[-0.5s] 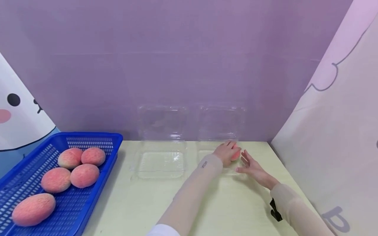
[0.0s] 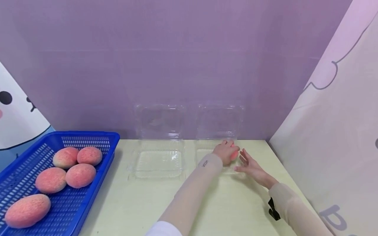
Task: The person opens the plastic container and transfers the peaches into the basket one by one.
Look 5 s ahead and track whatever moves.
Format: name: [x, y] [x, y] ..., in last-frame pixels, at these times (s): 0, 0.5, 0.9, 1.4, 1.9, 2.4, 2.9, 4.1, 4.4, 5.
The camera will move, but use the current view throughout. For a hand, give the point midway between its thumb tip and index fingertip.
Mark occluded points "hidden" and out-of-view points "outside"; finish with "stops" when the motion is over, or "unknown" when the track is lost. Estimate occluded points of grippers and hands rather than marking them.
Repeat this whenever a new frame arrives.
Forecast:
pink peach: [232, 153] [231, 153] [228, 149] [224, 146] [212, 147] [200, 155] [179, 161] [94, 173] [82, 179] [67, 192]
left hand: [235, 154] [234, 153] [232, 151] [227, 149] [214, 150] [202, 159] [182, 164] [100, 174] [89, 177] [73, 190]

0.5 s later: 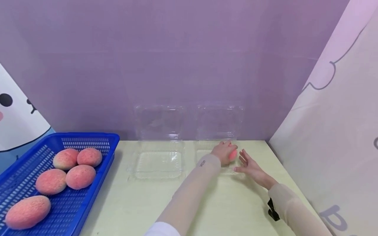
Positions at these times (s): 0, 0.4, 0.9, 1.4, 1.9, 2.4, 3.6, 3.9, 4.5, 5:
pink peach: [230, 153] [228, 150] [224, 147] [211, 147] [199, 156] [179, 162] [94, 174] [82, 180] [67, 193] [64, 199]
left hand: [234, 154] [231, 151] [227, 150] [214, 150] [201, 160] [181, 165] [100, 175] [89, 178] [73, 191] [71, 198]

